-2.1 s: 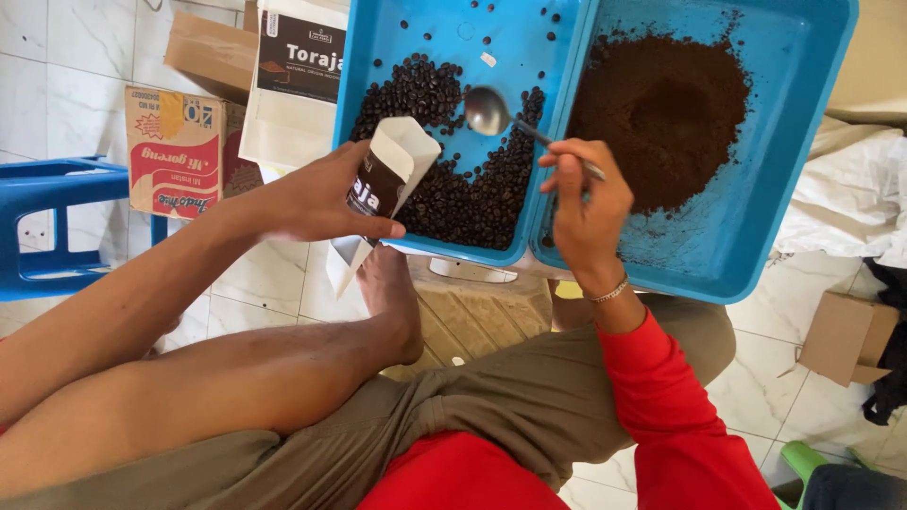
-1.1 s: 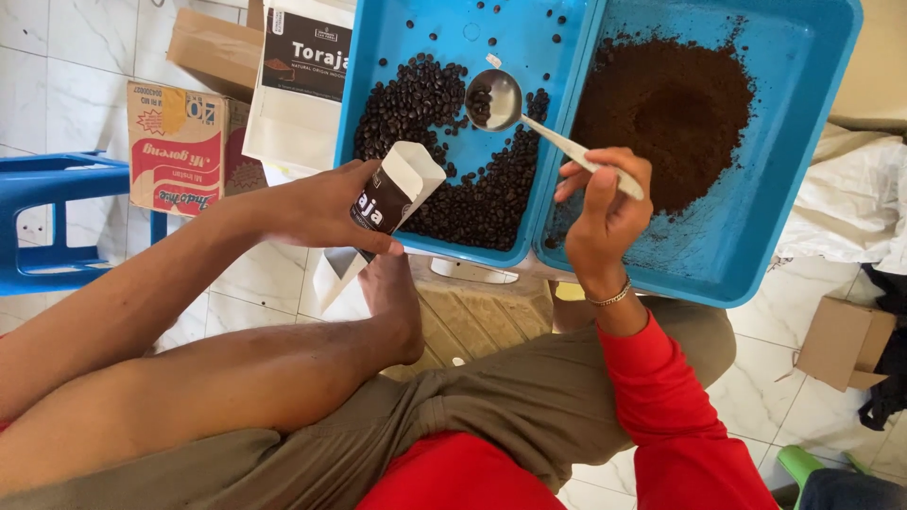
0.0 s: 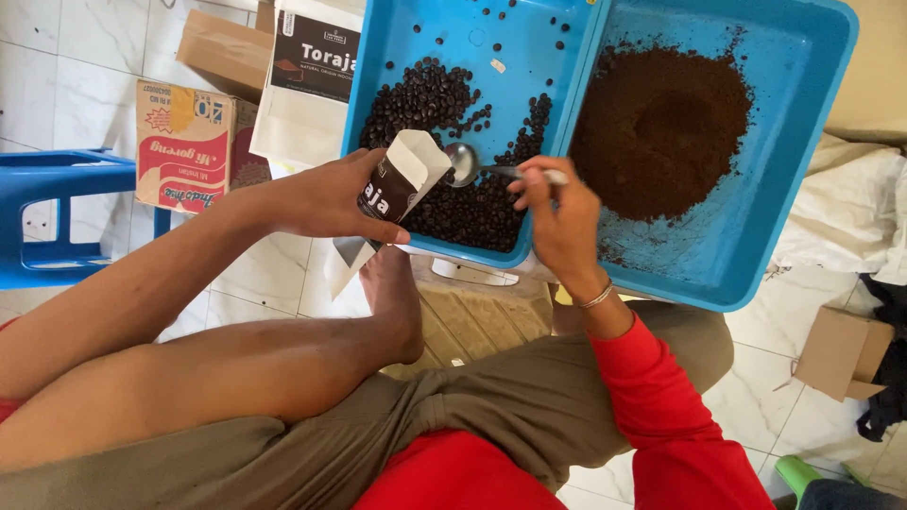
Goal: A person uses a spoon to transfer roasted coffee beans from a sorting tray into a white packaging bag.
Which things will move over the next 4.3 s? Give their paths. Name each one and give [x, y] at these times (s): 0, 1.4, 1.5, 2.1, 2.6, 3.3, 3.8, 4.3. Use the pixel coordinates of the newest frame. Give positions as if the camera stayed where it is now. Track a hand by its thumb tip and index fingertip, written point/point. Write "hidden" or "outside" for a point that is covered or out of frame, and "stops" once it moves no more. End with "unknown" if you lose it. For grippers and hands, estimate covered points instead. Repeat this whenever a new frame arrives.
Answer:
metal spoon: [496, 170] [541, 104] [548, 103] [551, 149] [556, 141] [551, 133] [530, 157] [520, 148]
left hand: [421, 250]/[390, 161] [419, 249]/[393, 165] [420, 250]/[391, 164] [410, 248]/[387, 167] [414, 259]/[398, 181] [415, 250]/[397, 173] [412, 253]/[392, 173] [412, 261]/[391, 185]
right hand: [535, 170]/[524, 172] [576, 147]/[562, 132] [586, 146]/[571, 131] [608, 145]/[579, 142] [625, 162]/[603, 147] [599, 152]/[582, 144] [590, 154]/[569, 152] [603, 194]/[575, 180]

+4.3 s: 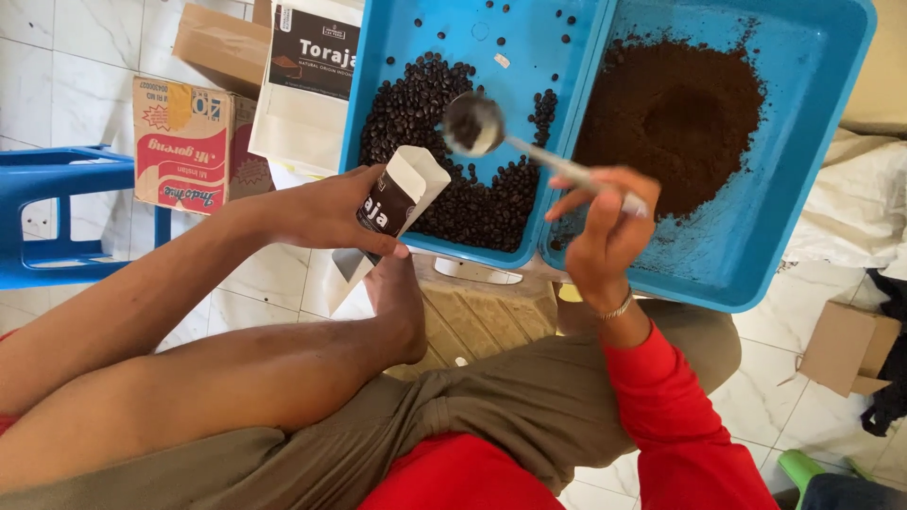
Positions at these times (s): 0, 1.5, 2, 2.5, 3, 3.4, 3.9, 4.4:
metal spoon: [527, 149] [503, 148] [505, 166] [543, 137] [491, 188] [552, 127] [522, 169] [546, 139]
right hand: [613, 197]/[584, 181] [558, 164]/[528, 166] [565, 156]/[532, 163] [619, 163]/[583, 158] [576, 226]/[545, 219] [608, 160]/[579, 153] [575, 157]/[548, 167] [613, 186]/[582, 172]

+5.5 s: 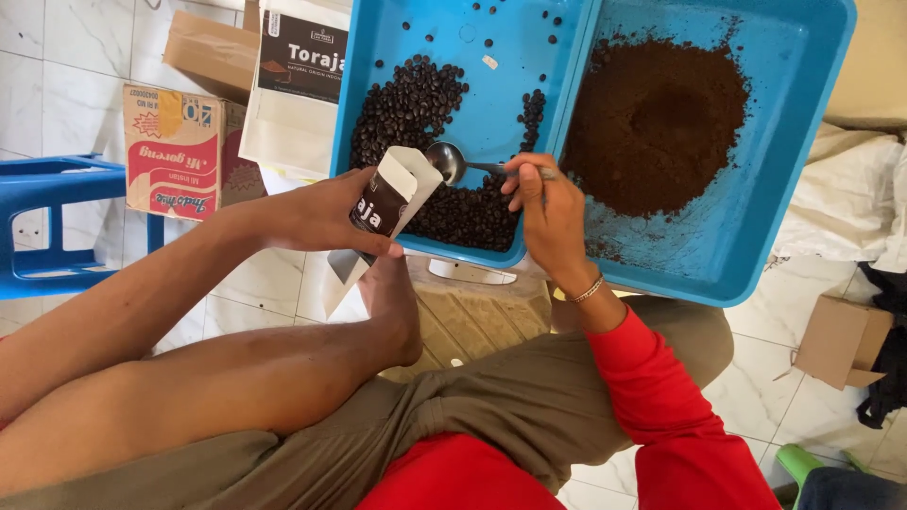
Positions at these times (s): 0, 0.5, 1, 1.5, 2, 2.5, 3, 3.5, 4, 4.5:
metal spoon: [485, 167] [524, 140] [495, 149] [479, 159] [514, 149] [487, 168] [501, 120] [500, 149] [484, 163] [505, 140]
right hand: [532, 164]/[509, 171] [595, 147]/[562, 146] [579, 203]/[545, 185] [518, 175]/[500, 170] [572, 151]/[543, 152] [572, 198]/[539, 186] [534, 160]/[517, 146] [557, 156]/[532, 153] [573, 197]/[540, 187] [544, 167]/[523, 162]

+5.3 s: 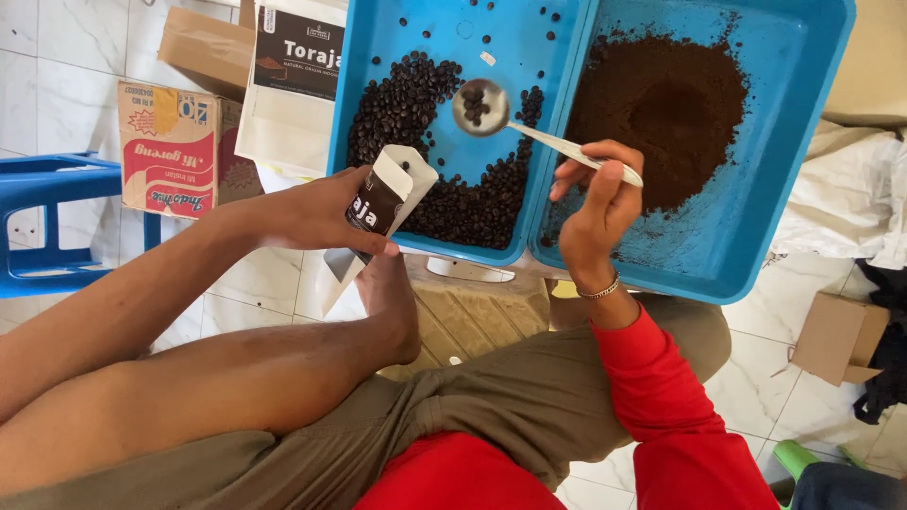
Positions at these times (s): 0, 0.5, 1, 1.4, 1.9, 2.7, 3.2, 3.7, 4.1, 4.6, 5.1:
metal spoon: [533, 133] [505, 148] [483, 176] [529, 139] [495, 148] [506, 169] [502, 173] [533, 146] [528, 130] [537, 124] [539, 120]
right hand: [620, 167]/[586, 153] [578, 203]/[547, 184] [527, 173]/[505, 175] [599, 153]/[567, 146] [572, 211]/[533, 192] [559, 157]/[528, 164] [556, 157]/[523, 166] [608, 149]/[569, 143] [609, 165]/[579, 146] [622, 152]/[590, 138] [618, 157]/[589, 141]

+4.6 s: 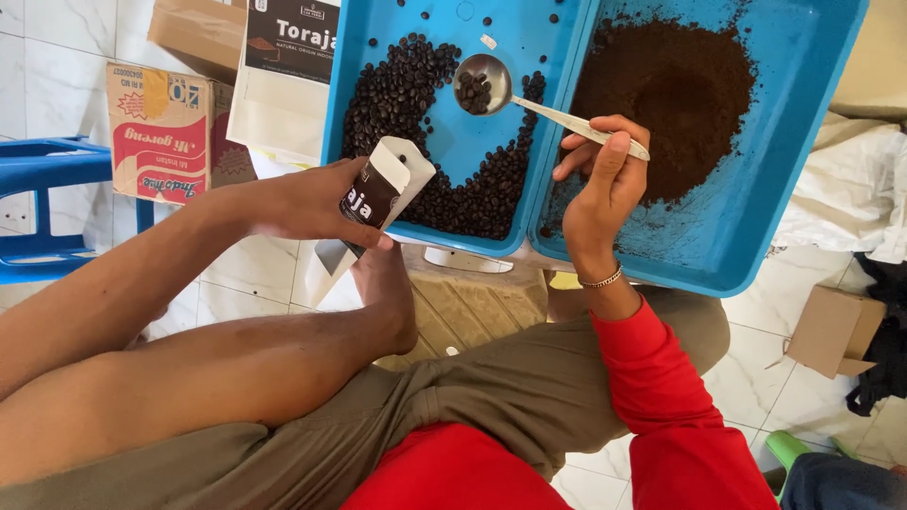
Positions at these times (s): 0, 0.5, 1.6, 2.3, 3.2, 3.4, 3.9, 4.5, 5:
metal spoon: [539, 109] [541, 105] [512, 119] [472, 152] [481, 162] [510, 129] [508, 127] [496, 155] [522, 113]
right hand: [626, 140]/[594, 124] [622, 145]/[592, 128] [589, 163]/[559, 151] [520, 157]/[496, 153] [562, 210]/[526, 190] [583, 188]/[545, 166] [590, 190]/[551, 164] [547, 151]/[520, 151] [599, 171]/[562, 154]

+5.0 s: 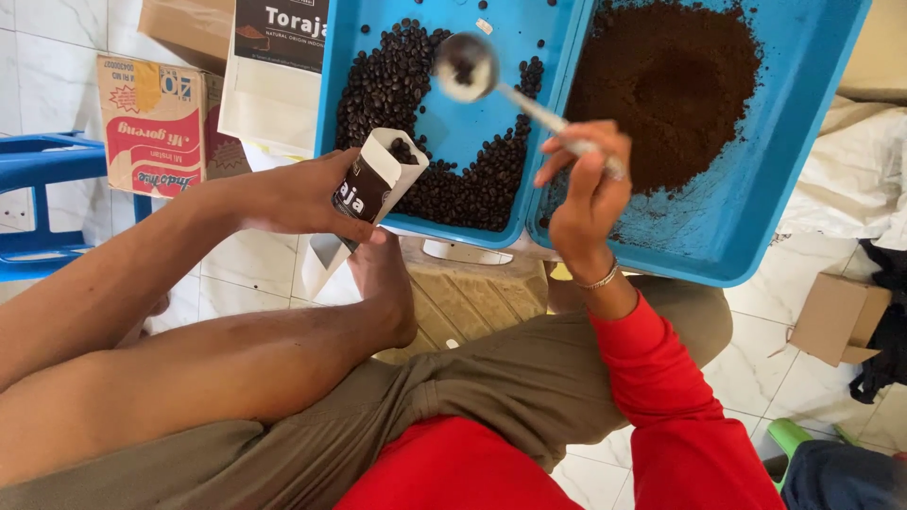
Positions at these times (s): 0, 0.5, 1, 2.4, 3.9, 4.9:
metal spoon: [519, 99] [518, 108] [498, 143] [497, 142] [522, 123] [486, 158]
right hand: [598, 159]/[560, 141] [570, 132]/[541, 123] [565, 134]/[531, 134] [558, 134]/[528, 133] [594, 127]/[557, 125] [529, 151]/[504, 153]

